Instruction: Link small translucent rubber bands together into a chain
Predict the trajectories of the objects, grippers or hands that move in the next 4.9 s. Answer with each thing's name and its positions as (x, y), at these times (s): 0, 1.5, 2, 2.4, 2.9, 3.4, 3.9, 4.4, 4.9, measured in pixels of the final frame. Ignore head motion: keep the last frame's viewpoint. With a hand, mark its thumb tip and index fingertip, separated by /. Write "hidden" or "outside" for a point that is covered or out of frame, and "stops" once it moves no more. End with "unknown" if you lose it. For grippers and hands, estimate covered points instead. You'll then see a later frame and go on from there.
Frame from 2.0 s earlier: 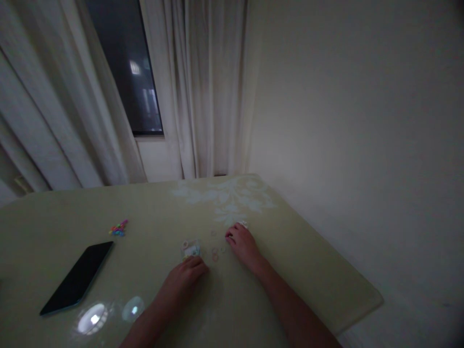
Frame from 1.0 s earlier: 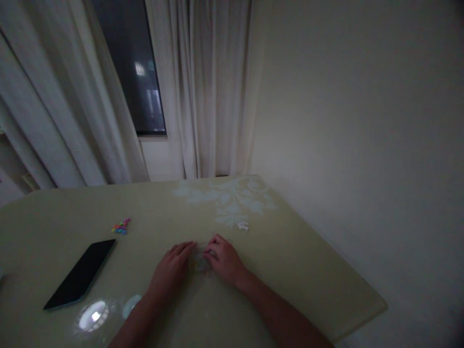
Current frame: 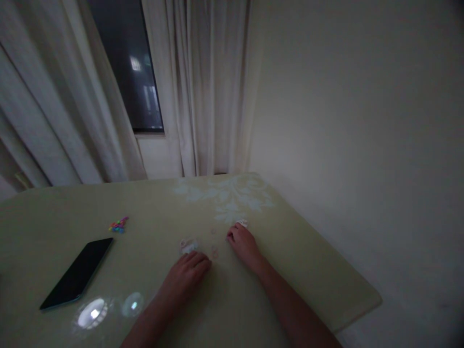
translucent pink rubber band chain: hidden (207, 257) (204, 264) (203, 266) (201, 254) (198, 255) (202, 254) (200, 257) (200, 261)
translucent pink rubber band: (215, 248) (215, 248) (215, 248) (215, 248) (214, 248) (214, 247) (205, 251) hidden hidden
left hand: (204, 265)/(211, 267) (205, 257)/(207, 258) (206, 262)/(201, 266) (206, 262)/(202, 267) (201, 253)/(196, 265) (199, 252)/(196, 273) (203, 256)/(205, 251) (199, 256)/(203, 258) (206, 257)/(199, 268)
right hand: (230, 236)/(228, 239) (204, 263)/(208, 264) (199, 287)/(197, 281) (200, 291)/(192, 282) (214, 247)/(212, 245) (215, 245)/(214, 246) (202, 251)/(204, 254) (202, 256)/(202, 261) (196, 266)/(191, 268)

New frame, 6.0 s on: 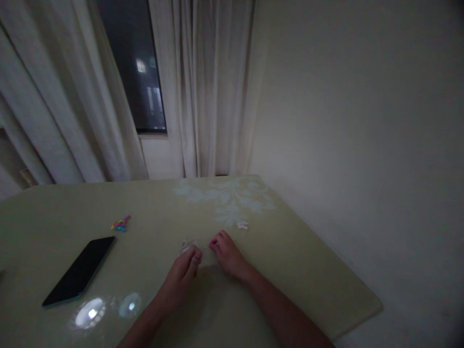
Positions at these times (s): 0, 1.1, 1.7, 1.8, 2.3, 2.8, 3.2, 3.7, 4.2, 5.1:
left hand: (201, 254)/(198, 269) (197, 255)/(197, 249) (200, 256)/(202, 255) (202, 256)/(203, 257) (196, 257)/(203, 252) (196, 257)/(203, 252) (194, 259)/(204, 252) (198, 256)/(205, 251) (195, 253)/(195, 252) (200, 252)/(197, 253)
right hand: (211, 244)/(210, 248) (199, 260)/(201, 266) (203, 250)/(205, 257) (205, 247)/(207, 254) (201, 256)/(202, 261) (200, 256)/(202, 263) (200, 259)/(200, 264) (202, 252)/(204, 258) (193, 270)/(202, 256) (197, 264)/(203, 257)

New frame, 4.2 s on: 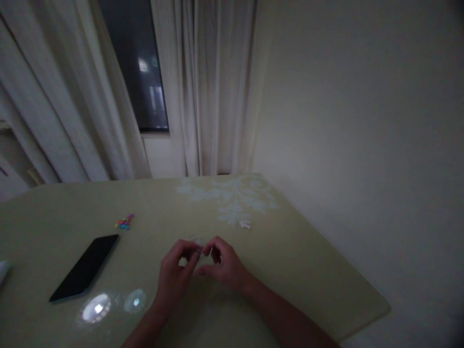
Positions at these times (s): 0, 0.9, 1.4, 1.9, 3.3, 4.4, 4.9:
left hand: (198, 252)/(198, 251) (203, 251)/(200, 252) (205, 252)/(203, 252) (207, 254)/(206, 254) (208, 261)/(208, 262) (203, 256)/(195, 259) (203, 257)/(194, 259)
right hand: (196, 269)/(205, 255) (200, 262)/(206, 256) (201, 260)/(201, 251) (199, 263)/(197, 251) (200, 270)/(198, 259) (203, 262)/(203, 257) (203, 260)/(203, 258)

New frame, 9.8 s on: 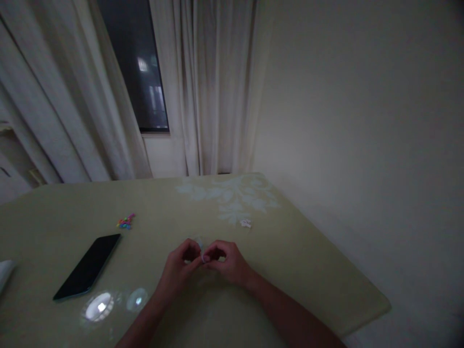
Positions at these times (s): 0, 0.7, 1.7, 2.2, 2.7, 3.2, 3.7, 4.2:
translucent pink rubber band chain: (203, 258) (204, 257) (202, 253) (203, 253) (205, 251) (197, 247) (197, 246) (206, 255)
left hand: (207, 256)/(198, 257) (205, 255)/(206, 254) (202, 254)/(204, 251) (205, 252)/(205, 251) (206, 252)/(207, 251) (198, 247)/(200, 242) (196, 247)/(198, 243) (201, 254)/(205, 254)
right hand: (200, 267)/(203, 259) (202, 269)/(205, 257) (205, 255)/(205, 252) (205, 257)/(202, 256) (206, 255)/(205, 252) (218, 267)/(217, 265) (209, 269)/(210, 264) (207, 254)/(209, 257)

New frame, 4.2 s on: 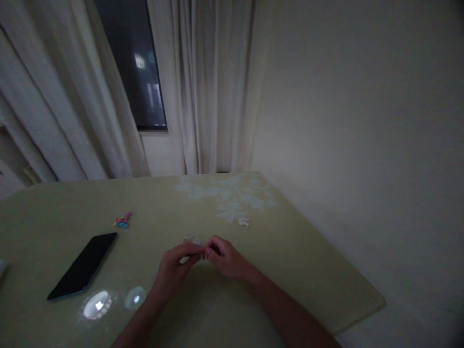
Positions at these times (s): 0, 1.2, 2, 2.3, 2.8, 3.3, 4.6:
small clear plastic box of rubber bands: (191, 241) (191, 241) (185, 252) (185, 250) (205, 252) (213, 254) (216, 272)
bunch of small white clips: (244, 221) (244, 221) (244, 221) (244, 221) (242, 221) (211, 249) (216, 263)
translucent pink rubber band chain: (204, 253) (202, 249) (201, 241) hidden hidden hidden hidden
left hand: (199, 253)/(202, 253) (201, 249)/(202, 245) (191, 257)/(188, 233) (190, 258)/(190, 233) (201, 263)/(201, 240) (200, 264)/(204, 243) (205, 277)/(214, 252)
right hand: (205, 253)/(207, 256) (201, 251)/(202, 248) (201, 241)/(201, 241) (195, 237)/(194, 239) (239, 231)/(242, 215) (206, 269)/(202, 246) (210, 259)/(210, 254)

